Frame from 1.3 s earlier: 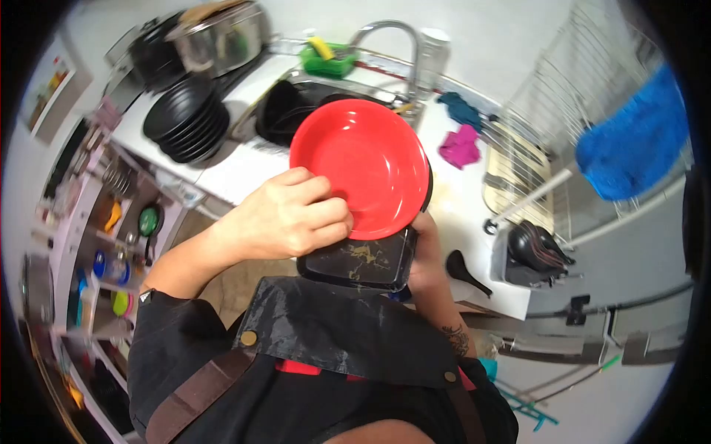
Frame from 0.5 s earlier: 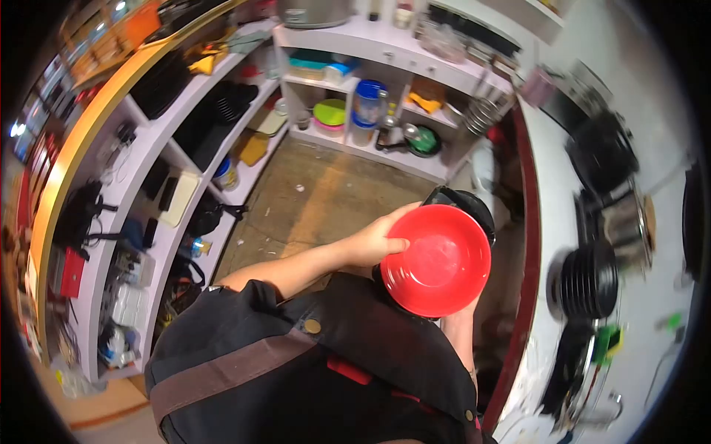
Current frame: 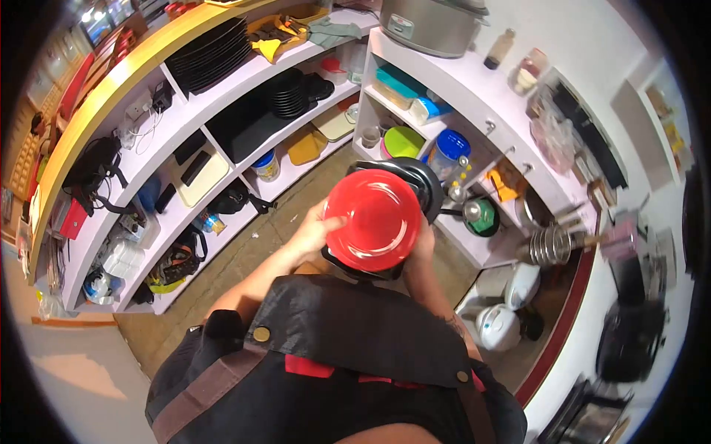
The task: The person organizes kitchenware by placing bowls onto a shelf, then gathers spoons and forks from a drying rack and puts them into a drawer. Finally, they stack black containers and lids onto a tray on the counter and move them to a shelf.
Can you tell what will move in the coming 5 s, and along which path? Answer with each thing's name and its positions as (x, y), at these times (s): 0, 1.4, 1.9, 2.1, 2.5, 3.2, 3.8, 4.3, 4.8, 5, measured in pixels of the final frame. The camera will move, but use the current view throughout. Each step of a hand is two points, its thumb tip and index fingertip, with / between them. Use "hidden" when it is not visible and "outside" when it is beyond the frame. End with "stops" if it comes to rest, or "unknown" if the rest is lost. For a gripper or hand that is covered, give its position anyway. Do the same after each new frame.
red bowl: (372, 220) (316, 98) (304, 86) (305, 87) (327, 92) (266, 129) (263, 121) stops
black square marbled plate: (364, 271) (305, 92) (312, 90) (314, 89) (319, 88) (324, 100) (324, 97) (318, 97) stops
small round black plate: (409, 186) (320, 90) (325, 86) (329, 88) (333, 95) (338, 105) (337, 98) (340, 96) stops
left hand: (347, 221)/(351, 191) (303, 103)/(299, 101) (294, 91)/(287, 86) (296, 93)/(291, 89) (315, 93)/(313, 91) (257, 138)/(253, 140) (293, 127)/(299, 130) (313, 99)/(315, 98) (307, 97)/(309, 97) (308, 92)/(310, 92)
right hand: (420, 207)/(411, 203) (327, 88)/(329, 88) (330, 87)/(333, 86) (331, 90)/(335, 83) (345, 101)/(343, 100) (336, 91)/(339, 96) (333, 87)/(338, 92) (343, 93)/(342, 92) (351, 94)/(358, 87) (347, 91)/(353, 87)

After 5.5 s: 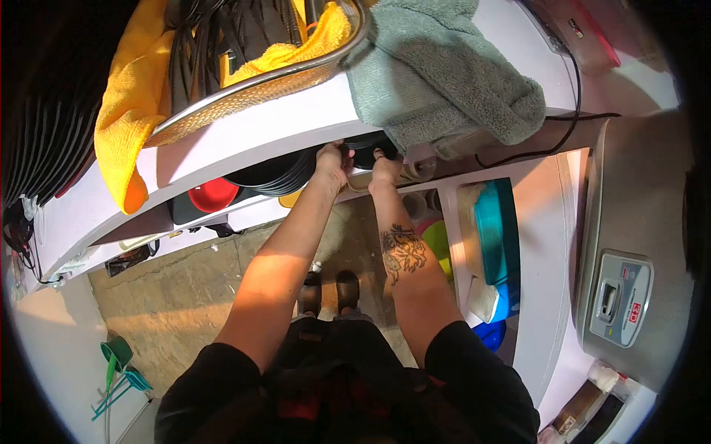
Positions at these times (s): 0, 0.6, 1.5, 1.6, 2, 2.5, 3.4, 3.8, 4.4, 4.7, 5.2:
red bowl: (213, 192) (213, 192) (213, 192) (213, 192) (213, 192) (210, 188) (360, 175) (357, 142) hidden hidden hidden
black square marbled plate: (355, 141) (359, 143) (349, 150) (344, 150) (345, 146) (355, 142) hidden hidden hidden hidden hidden
small round black plate: (373, 151) (376, 156) (373, 151) (368, 149) (366, 143) (359, 147) hidden hidden hidden hidden hidden
left hand: (338, 134)/(342, 134) (339, 140)/(344, 141) (339, 163)/(338, 161) (340, 160)/(339, 160) (342, 158)/(342, 157) (224, 211)/(210, 203) (299, 307)/(290, 288) (267, 365)/(264, 355) outside/(217, 437) outside outside
right hand: (378, 145)/(394, 144) (375, 160)/(383, 154) (373, 153)/(395, 143) (370, 151)/(390, 141) (369, 150)/(380, 147) (362, 156)/(366, 151) (369, 193)/(371, 187) (361, 154)/(361, 151) (272, 340)/(278, 342) (198, 406)/(201, 405) outside

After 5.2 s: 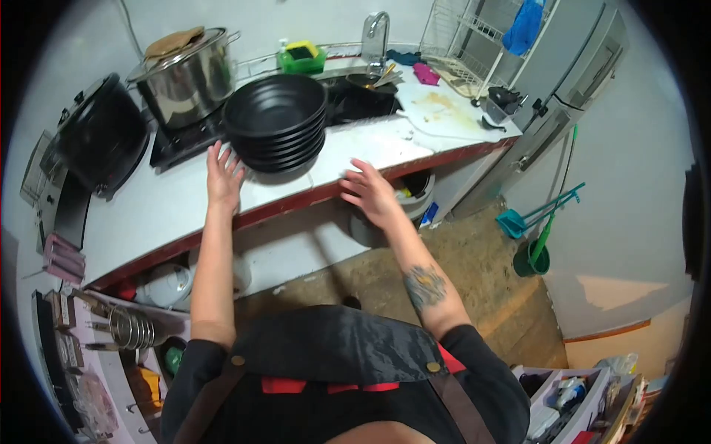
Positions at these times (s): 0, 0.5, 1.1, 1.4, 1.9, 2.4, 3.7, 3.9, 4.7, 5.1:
stack of large black bowls: (276, 121) (278, 122) (365, 184) (434, 337) outside outside stops
left hand: (210, 147)/(222, 140) (228, 117)/(251, 112) (319, 149)/(338, 150) (423, 276)/(434, 285) outside outside outside outside outside (401, 408)/(399, 398)
right hand: (368, 164)/(354, 162) (333, 93)/(307, 104) (451, 206)/(425, 185) (476, 404)/(482, 376) outside outside outside outside outside outside

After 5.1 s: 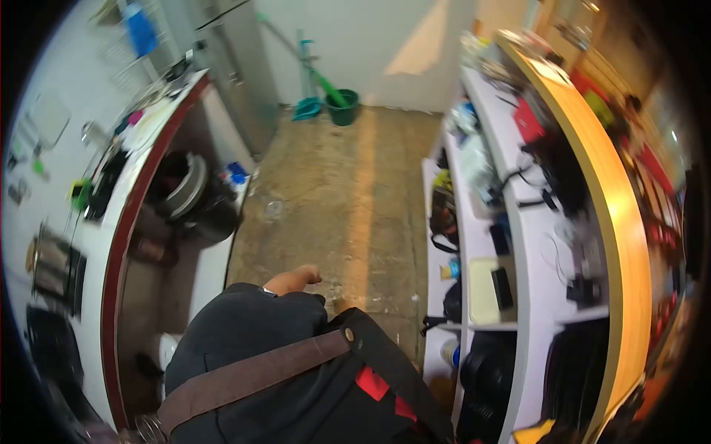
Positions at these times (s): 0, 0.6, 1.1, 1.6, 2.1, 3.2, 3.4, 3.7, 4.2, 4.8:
clear container of spoons and forks: hidden (180, 75) (180, 75) (180, 75) (180, 73) (172, 72) (167, 75) (152, 89) (112, 178) (151, 386)
black serving spoon: hidden hidden hidden hidden (182, 70) (174, 69) (170, 71) (155, 85) (119, 167) (158, 371)
left hand: (320, 279)/(313, 275) (250, 229)/(253, 229) (210, 141)/(212, 142) (162, 74)/(167, 81) (164, 75)/(163, 83) (156, 75)/(154, 82) (153, 79)/(150, 86) (138, 95)/(134, 104) (102, 182)/(99, 200) (162, 394)/(177, 418)
right hand: (400, 359)/(403, 363) (280, 241)/(283, 242) (230, 136)/(231, 138) (195, 62)/(194, 64) (187, 56)/(186, 60) (178, 56)/(176, 61) (174, 57)/(171, 61) (157, 70)/(155, 74) (110, 149)/(107, 160) (114, 366)/(122, 379)

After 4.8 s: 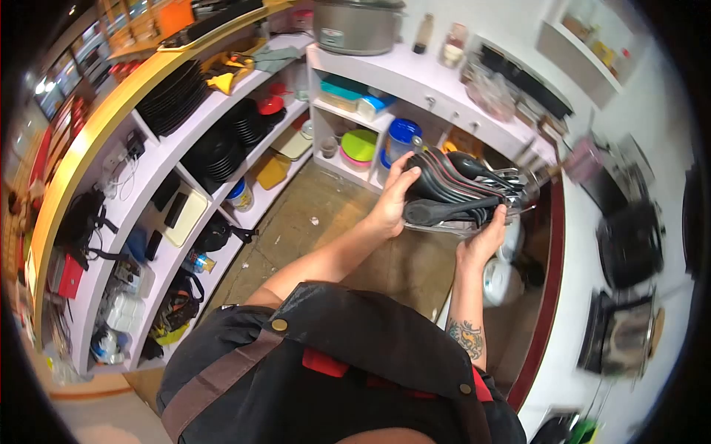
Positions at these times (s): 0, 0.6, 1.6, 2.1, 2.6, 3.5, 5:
clear container of spoons and forks: (457, 193) (321, 72) (284, 38) (290, 35) (289, 32) (295, 31) (282, 31)
gray-green towel: (274, 58) (274, 58) (274, 58) (274, 58) (274, 58) (274, 58) (271, 43)
black serving spoon: (442, 210) (321, 88) hidden hidden hidden hidden (308, 43)
left hand: (415, 167)/(415, 151) (289, 65)/(288, 65) (264, 29)/(272, 35) (276, 24)/(281, 30) (278, 22)/(281, 28) (306, 23)/(308, 21) (281, 53)/(275, 42)
right hand: (504, 206)/(497, 196) (351, 61)/(346, 62) (283, 39)/(295, 34) (283, 39)/(298, 35) (279, 37)/(296, 33) (278, 41)/(294, 32) (291, 39)/(293, 39)

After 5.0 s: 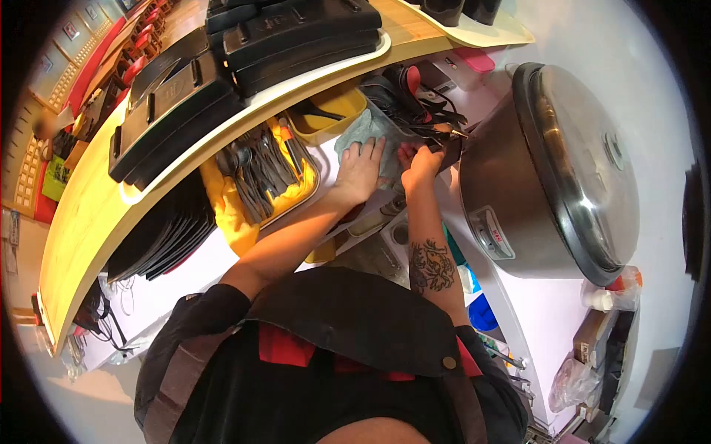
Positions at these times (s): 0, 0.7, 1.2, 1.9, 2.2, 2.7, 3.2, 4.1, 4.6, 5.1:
gray-green towel: (371, 142) (354, 180) (340, 172) stops
black serving spoon: (447, 153) (424, 162) (406, 170) (412, 131) (348, 99) hidden hidden hidden hidden hidden
left hand: (384, 170)/(380, 137) (337, 181)/(336, 181) (387, 126)/(377, 113) (408, 96)/(415, 115) (351, 130)/(332, 118) (340, 162)/(323, 134) (337, 166)/(325, 138) (334, 156)/(321, 131) stops
right hand: (419, 138)/(423, 134) (400, 131)/(399, 128) (380, 176)/(387, 167) (402, 155)/(411, 131) (357, 122)/(355, 102) (323, 124)/(317, 113) (309, 125)/(308, 123) (403, 73)/(409, 72) (392, 85)/(399, 73) (400, 74)/(409, 69)

